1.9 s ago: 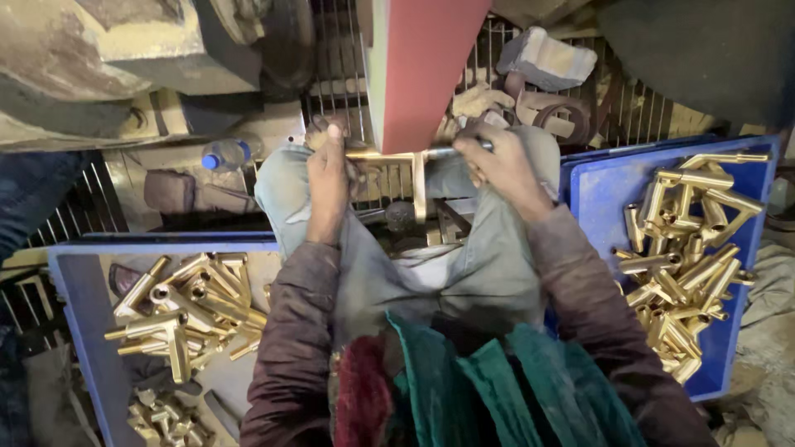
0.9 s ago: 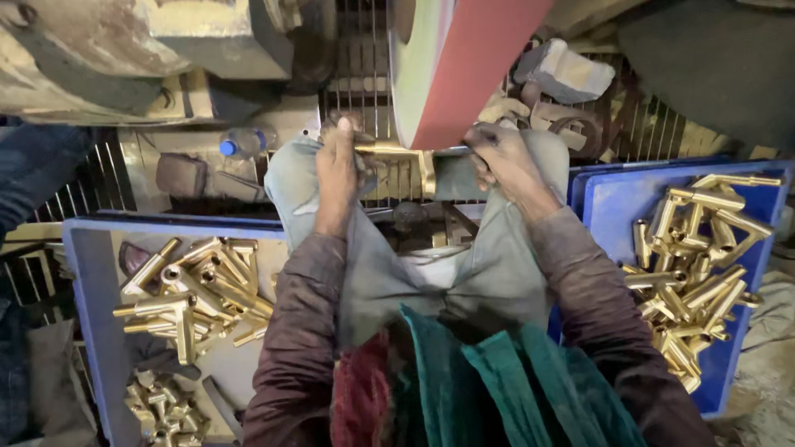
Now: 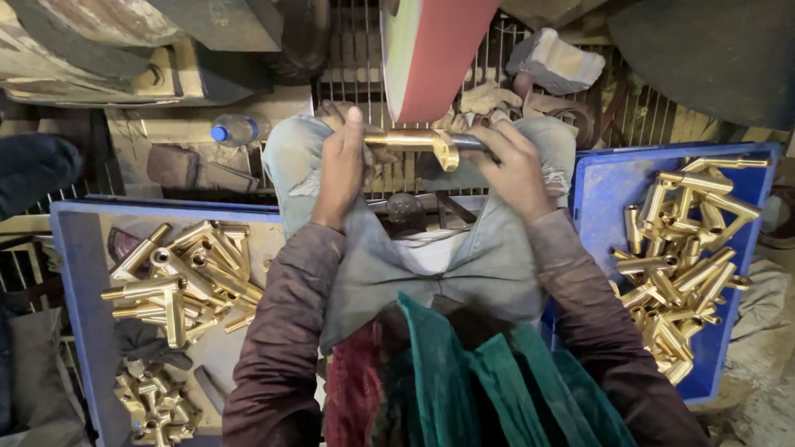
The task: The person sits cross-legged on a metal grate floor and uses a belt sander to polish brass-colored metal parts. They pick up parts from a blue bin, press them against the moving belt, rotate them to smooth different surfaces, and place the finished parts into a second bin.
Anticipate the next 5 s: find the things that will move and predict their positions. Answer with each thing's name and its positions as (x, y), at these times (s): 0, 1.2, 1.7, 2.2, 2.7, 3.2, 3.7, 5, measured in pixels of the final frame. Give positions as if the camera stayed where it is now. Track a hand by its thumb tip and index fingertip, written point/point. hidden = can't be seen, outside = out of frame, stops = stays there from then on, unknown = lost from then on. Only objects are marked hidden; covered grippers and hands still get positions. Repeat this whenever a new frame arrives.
brass part with side arm: (416, 140) (415, 141) (424, 136) (416, 140) (426, 195) (430, 202) (416, 202) (438, 232)
steel holding rod: (470, 143) (463, 146) (474, 135) (470, 143) (477, 244) (464, 243) (452, 243) (456, 292)
dirty cloth pad: (340, 120) (341, 117) (344, 115) (345, 125) (383, 134) (391, 137) (393, 151) hidden
left hand: (353, 113)/(378, 141) (350, 99)/(371, 137) (359, 102)/(378, 134) (352, 105)/(376, 135) (364, 120)/(392, 136) (374, 118)/(399, 137) (389, 123)/(383, 153) (406, 273)/(406, 257)
right hand: (465, 154)/(471, 131) (473, 152)/(472, 147) (474, 145)/(480, 119) (470, 134)/(468, 152) (468, 243)/(467, 230) (450, 244)/(456, 222) (440, 247)/(432, 247) (460, 271)/(448, 293)

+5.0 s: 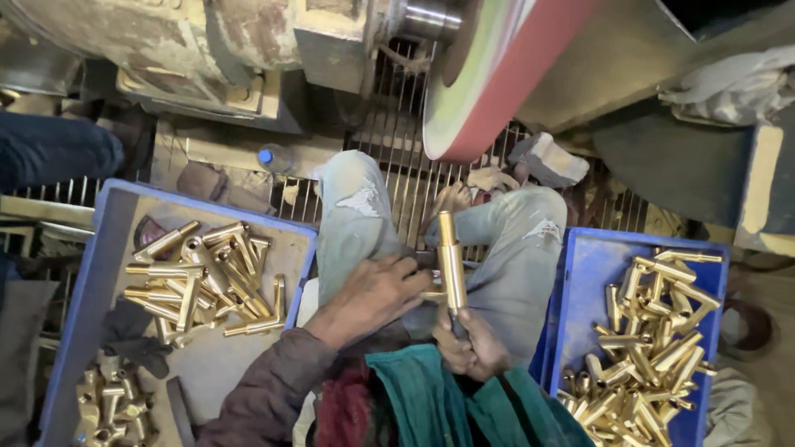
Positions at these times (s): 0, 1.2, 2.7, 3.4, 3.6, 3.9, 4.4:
brass part with side arm: (451, 267) (405, 291) hidden hidden (158, 260) hidden hidden
steel holding rod: (458, 327) (424, 322) (447, 309) (448, 298) (447, 295) (472, 287) (589, 370)
dirty cloth pad: hidden (388, 233) (198, 228) (130, 214) (136, 209) (128, 182) (361, 205)
left hand: (420, 300)/(423, 284) (385, 241)/(398, 231) (171, 236)/(166, 219) (133, 199)/(132, 199) (144, 205)/(136, 197) (138, 175)/(140, 172) (360, 194)/(360, 196)
right hand: (464, 307)/(450, 327) (405, 330)/(407, 333) (423, 308)/(428, 316) (427, 305)/(428, 309) (428, 303)/(429, 308) (452, 279)/(447, 289) (572, 359)/(576, 363)

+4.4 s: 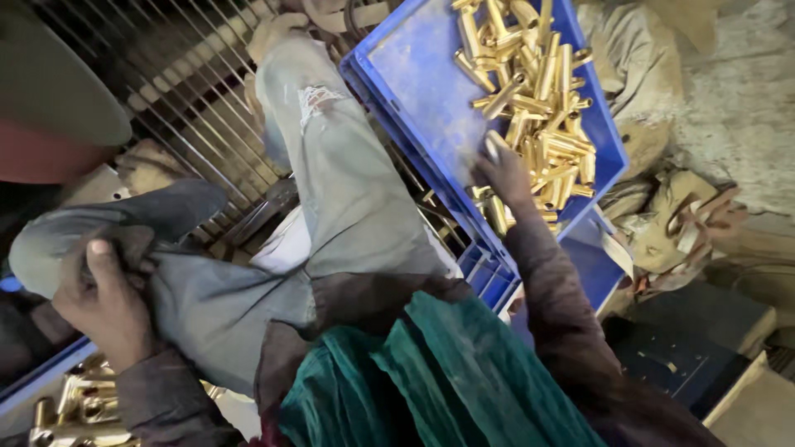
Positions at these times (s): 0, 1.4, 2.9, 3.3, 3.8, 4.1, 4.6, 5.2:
brass part with side arm: hidden (375, 127) (249, 276) (273, 236) (236, 265) (225, 257) (152, 212) (139, 197)
steel holding rod: (494, 151) (433, 99) hidden hidden (292, 253) (284, 228) (213, 166) (198, 149)
dirty cloth pad: (122, 248) (211, 228) (248, 250) (282, 207) (153, 264) (144, 293) (74, 229) (77, 229)
left hand: (99, 246)/(112, 239) (235, 242)/(183, 203) (251, 252)/(228, 243) (306, 201)/(291, 201) (115, 287)/(132, 250) (144, 275)/(152, 273) (66, 241)/(107, 233) (43, 235)/(97, 214)
right hand: (474, 156)/(481, 154) (410, 95)/(391, 103) (277, 267)/(268, 253) (282, 253)/(269, 229) (264, 268)/(265, 248) (274, 245)/(272, 218) (222, 181)/(203, 157) (205, 167)/(184, 143)

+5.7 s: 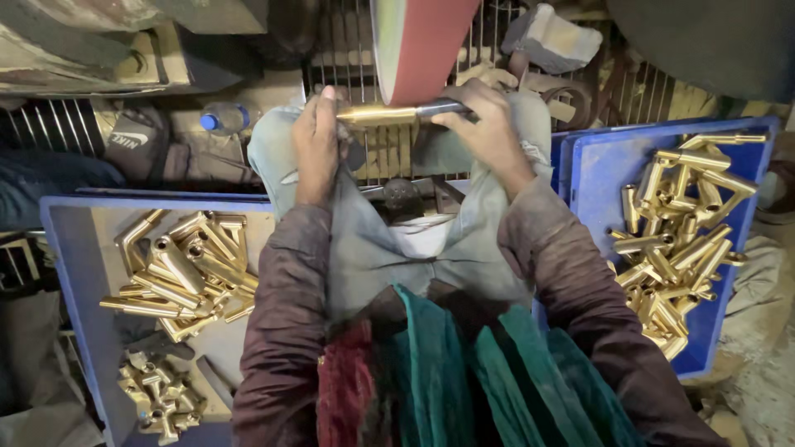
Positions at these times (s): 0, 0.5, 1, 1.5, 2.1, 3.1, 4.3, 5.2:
brass part with side arm: (383, 117) (383, 116) (390, 115) (387, 113) (390, 117) (390, 124) (396, 114) (402, 115)
steel holding rod: (442, 110) (482, 107) (458, 115) (451, 109) (458, 112) (440, 121) (462, 114) (465, 116)
dirty cloth pad: (333, 112) (329, 95) (331, 104) (331, 99) (328, 100) (323, 109) (323, 95) (329, 94)
left hand: (326, 93)/(347, 102) (335, 88)/(350, 97) (332, 88)/(353, 109) (327, 87)/(349, 97) (335, 93)/(353, 107) (331, 92)/(346, 121) (330, 84)/(361, 109) (333, 82)/(358, 111)
right hand: (436, 118)/(444, 94) (454, 113)/(454, 108) (458, 122)/(452, 117) (445, 118)/(450, 99) (452, 114)/(450, 112) (455, 112)/(458, 124) (456, 122)/(460, 110) (464, 116)/(462, 116)

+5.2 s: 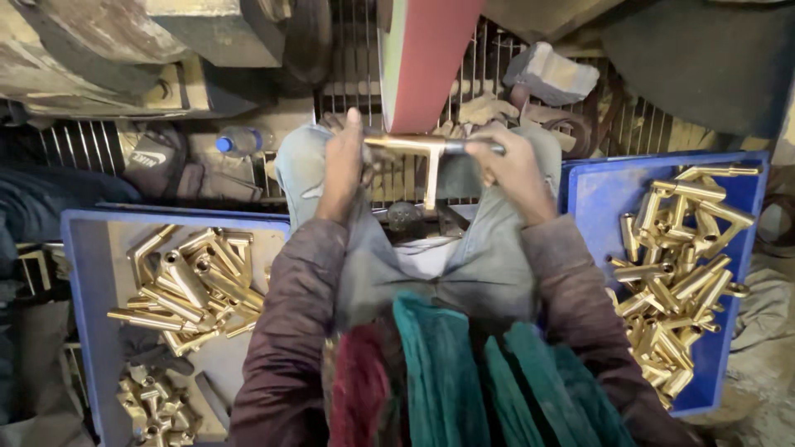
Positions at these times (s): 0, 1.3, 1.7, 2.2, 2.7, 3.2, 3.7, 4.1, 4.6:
steel holding rod: (472, 148) (473, 148) (472, 143) (466, 140) (460, 142) (451, 145) (464, 149) stops
dirty cloth pad: (345, 127) (343, 132) (349, 134) (344, 129) (344, 130) (358, 137) (358, 148) (357, 147) (353, 134)
right hand: (472, 148)/(469, 148) (469, 159)/(478, 138) (472, 147)/(470, 142) (461, 151)/(473, 133) (465, 137)/(460, 141) (462, 131)/(456, 137) (458, 157)/(455, 140) stops

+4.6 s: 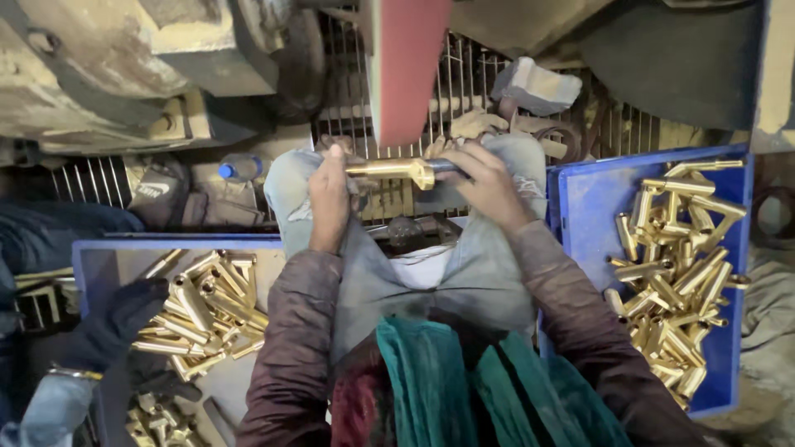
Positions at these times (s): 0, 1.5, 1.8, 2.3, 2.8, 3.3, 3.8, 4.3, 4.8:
brass part with side arm: (395, 169) (359, 160) (360, 158) (393, 177) (393, 167) (357, 164) (393, 177) (404, 179) (404, 165)
steel holding rod: (445, 165) (444, 154) (453, 149) (445, 179) (447, 160) (437, 155) (448, 178) (452, 175) (456, 161)
dirty cloth pad: (338, 155) (319, 150) (318, 145) (327, 154) (327, 162) (321, 155) (330, 156) (335, 161) (336, 153)
left hand: (335, 149)/(357, 168) (324, 139)/(343, 152) (327, 136)/(350, 158) (331, 153)/(358, 173) (337, 157)/(354, 175) (323, 146)/(344, 163) (335, 159)/(359, 176) (338, 167)/(364, 174) (349, 152)/(365, 164)
right hand: (440, 178)/(442, 156) (427, 163)/(424, 148) (437, 157)/(432, 148) (444, 195)/(449, 169) (435, 172)/(436, 149) (426, 167)/(426, 148) (440, 191)/(442, 168) (451, 186)/(453, 163) (453, 172)/(451, 152)

